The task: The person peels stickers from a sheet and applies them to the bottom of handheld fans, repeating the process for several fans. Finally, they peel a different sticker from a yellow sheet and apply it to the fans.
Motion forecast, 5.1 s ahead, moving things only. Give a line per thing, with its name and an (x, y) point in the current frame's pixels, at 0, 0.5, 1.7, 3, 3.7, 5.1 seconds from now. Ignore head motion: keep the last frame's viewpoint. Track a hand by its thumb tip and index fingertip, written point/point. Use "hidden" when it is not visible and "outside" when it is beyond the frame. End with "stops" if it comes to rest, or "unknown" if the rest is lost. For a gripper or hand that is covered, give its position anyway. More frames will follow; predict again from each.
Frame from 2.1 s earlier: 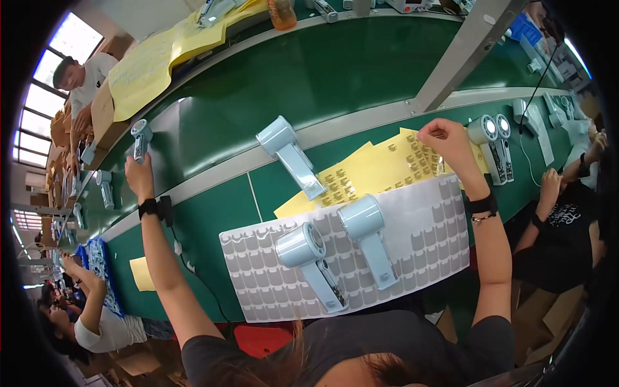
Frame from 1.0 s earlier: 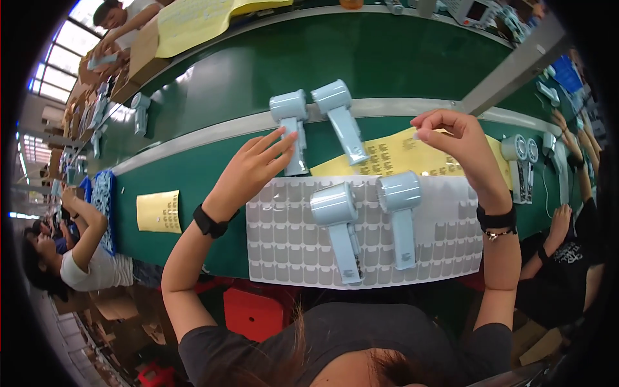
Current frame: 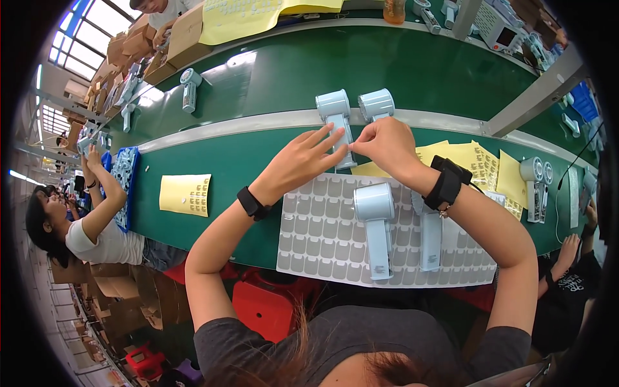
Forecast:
light blue handheld fan: (337, 124) (350, 137) stops
light blue handheld fan: (190, 89) (190, 89) (462, 183) (492, 243) (492, 237) (546, 272)
left hand: (323, 155)/(341, 147) (288, 118)/(296, 101) (401, 238)/(416, 230) (437, 242)/(459, 228) (457, 257)/(478, 248) (468, 243)/(504, 223)
right hand: (353, 147)/(362, 148) (428, 107)/(428, 109) (474, 163)/(477, 165) (478, 252)/(483, 250) (491, 190)/(490, 183) (508, 257)/(533, 217)

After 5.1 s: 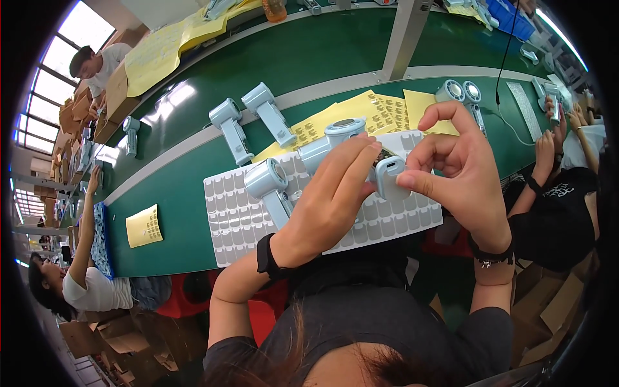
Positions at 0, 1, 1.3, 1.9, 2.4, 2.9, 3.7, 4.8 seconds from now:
light blue handheld fan: (272, 191) (272, 191) (272, 191) (272, 191) (272, 191) (272, 191) (272, 191) (320, 181)
light blue handheld fan: (313, 158) (313, 158) (313, 158) (335, 158) (335, 150) (334, 143) (310, 45) (335, 32)
light blue handheld fan: (366, 157) (299, 34) (300, 41) (320, 33) stops
grey sticker: hidden hidden hidden (388, 201) (362, 177) (362, 174) hidden hidden
left hand: (364, 186)/(378, 146) (305, 49)/(322, 42) (307, 53)/(318, 38) (330, 190)/(338, 152) (333, 186)/(343, 147) (336, 183)/(344, 144) (318, 69)/(333, 42) (324, 210)/(336, 165)
right hand: (400, 180)/(416, 125) (402, 183)/(403, 176) (400, 186)/(404, 180) (396, 195)/(408, 187) (366, 173)/(393, 136) (363, 169)/(393, 136) (385, 192)/(385, 182) (345, 187)/(369, 151)

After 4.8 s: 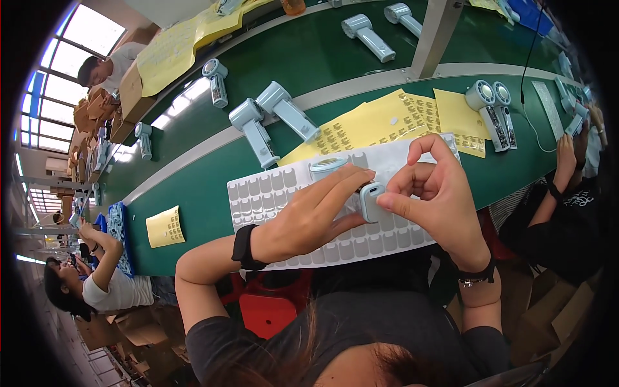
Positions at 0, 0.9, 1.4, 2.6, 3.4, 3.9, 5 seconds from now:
light blue handheld fan: (352, 189) (288, 36) (390, 10) stops
light blue handheld fan: (217, 81) (217, 81) (254, 59) (410, 177) (367, 186) (326, 222) (326, 222)
light blue handheld fan: (144, 139) (144, 139) (144, 139) (144, 139) (144, 139) (144, 139) (231, 77)
grey sticker: hidden hidden hidden (432, 197) (397, 237) hidden hidden
left hand: (356, 219)/(371, 175) (302, 60)/(315, 56) (241, 77)/(256, 67) (408, 206)/(413, 164) (378, 226)/(402, 206) (268, 177)/(283, 165) (221, 76)/(214, 67)
right hand: (381, 201)/(407, 162) (411, 152)/(416, 141) (451, 168)/(449, 158) (435, 187)/(446, 161) (415, 214)/(432, 174) (457, 174)/(458, 166) (458, 174)/(464, 168)

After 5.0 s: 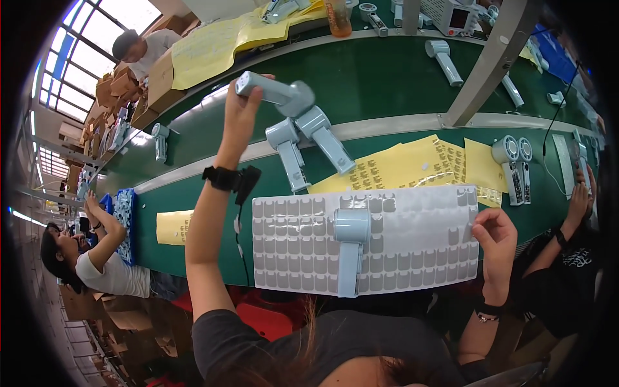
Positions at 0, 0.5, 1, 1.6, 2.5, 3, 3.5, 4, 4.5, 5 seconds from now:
light blue handheld fan: (324, 137) (324, 137) (324, 137) (324, 137) (346, 134) (391, 167) (418, 184) (421, 184) (405, 111) (381, 77)
light blue handheld fan: (277, 93) (418, 217) (420, 221) (404, 228) (409, 243) stops
grey sticker: (468, 233) (441, 240) (437, 242) hidden hidden hidden hidden hidden hidden hidden
grey sticker: hidden hidden hidden hidden (452, 236) (451, 236) (439, 224) (437, 214) hidden hidden
left hand: (266, 89)/(259, 77) (419, 221)/(421, 194) (423, 240)/(438, 216) (418, 272)/(435, 265) (343, 153)/(354, 129) (397, 180)/(398, 144) (399, 194)/(427, 163) (403, 200)/(428, 169) (403, 128)/(424, 118) (317, 97)/(350, 82)
right hand: (476, 226)/(482, 221) (449, 229)/(477, 184) (444, 236)/(478, 198) (454, 242)/(463, 216) (465, 233)/(466, 225) (458, 237)/(460, 233) (447, 221)/(463, 196) (443, 208)/(472, 178) (463, 192)/(479, 184) (460, 252)/(463, 246)

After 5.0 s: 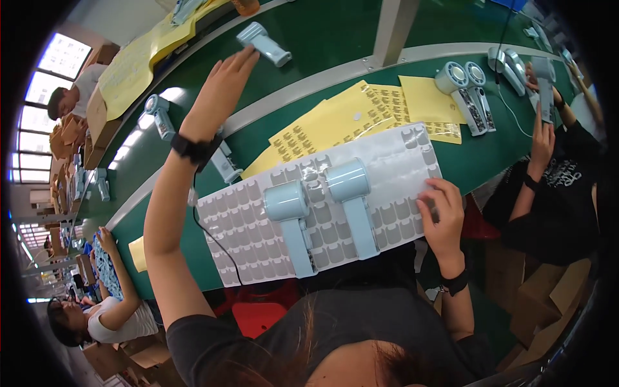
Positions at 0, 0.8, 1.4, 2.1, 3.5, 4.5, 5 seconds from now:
light blue handheld fan: (222, 160) (258, 141) (313, 147) (313, 150) (279, 34) stops
light blue handheld fan: (160, 116) (160, 116) (160, 116) (160, 116) (211, 71) (359, 171) (349, 167)
grey sticker: hidden hidden (382, 204) (348, 182) hidden hidden hidden
grey sticker: hidden hidden hidden hidden hidden (397, 200) (386, 193)
left hand: (231, 82)/(259, 57) (277, 155)/(256, 116) (310, 166)/(320, 128) (312, 176)/(333, 135) (206, 73)/(204, 65) (347, 181)/(384, 150) (338, 185)/(382, 152)
right hand: (425, 200)/(426, 192) (427, 194)/(429, 183) (388, 192)/(394, 172) (352, 175)/(389, 130) (430, 198)/(433, 191) (401, 191)/(443, 136) (392, 186)/(437, 146)

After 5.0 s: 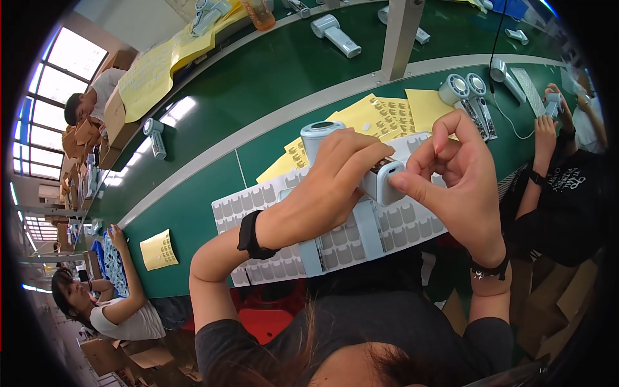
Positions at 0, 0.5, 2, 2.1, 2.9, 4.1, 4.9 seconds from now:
light blue handheld fan: (309, 250) (309, 250) (309, 250) (309, 250) (309, 250) (241, 129) (258, 144)
light blue handheld fan: (367, 223) (367, 223) (367, 223) (367, 223) (344, 150) (316, 119) (316, 119)
light blue handheld fan: (358, 164) (324, 144) (343, 158) (343, 157) (284, 123) (286, 127) (286, 127)
light blue handheld fan: (155, 137) (155, 137) (155, 137) (155, 137) (155, 137) (155, 137) (219, 65)
grey sticker: (391, 188) (402, 187) (369, 173) (369, 172) hidden hidden hidden
left hand: (348, 186)/(387, 153) (329, 163)/(343, 125) (347, 179)/(367, 139) (346, 179)/(367, 139) (286, 144)/(309, 132) (251, 127)/(242, 107) (207, 80)/(203, 70)
right hand: (396, 181)/(435, 144) (410, 182)/(455, 145) (370, 163)/(401, 130) (371, 162)/(402, 130) (330, 144)/(338, 102) (418, 104)/(415, 91) (427, 151)/(425, 141)

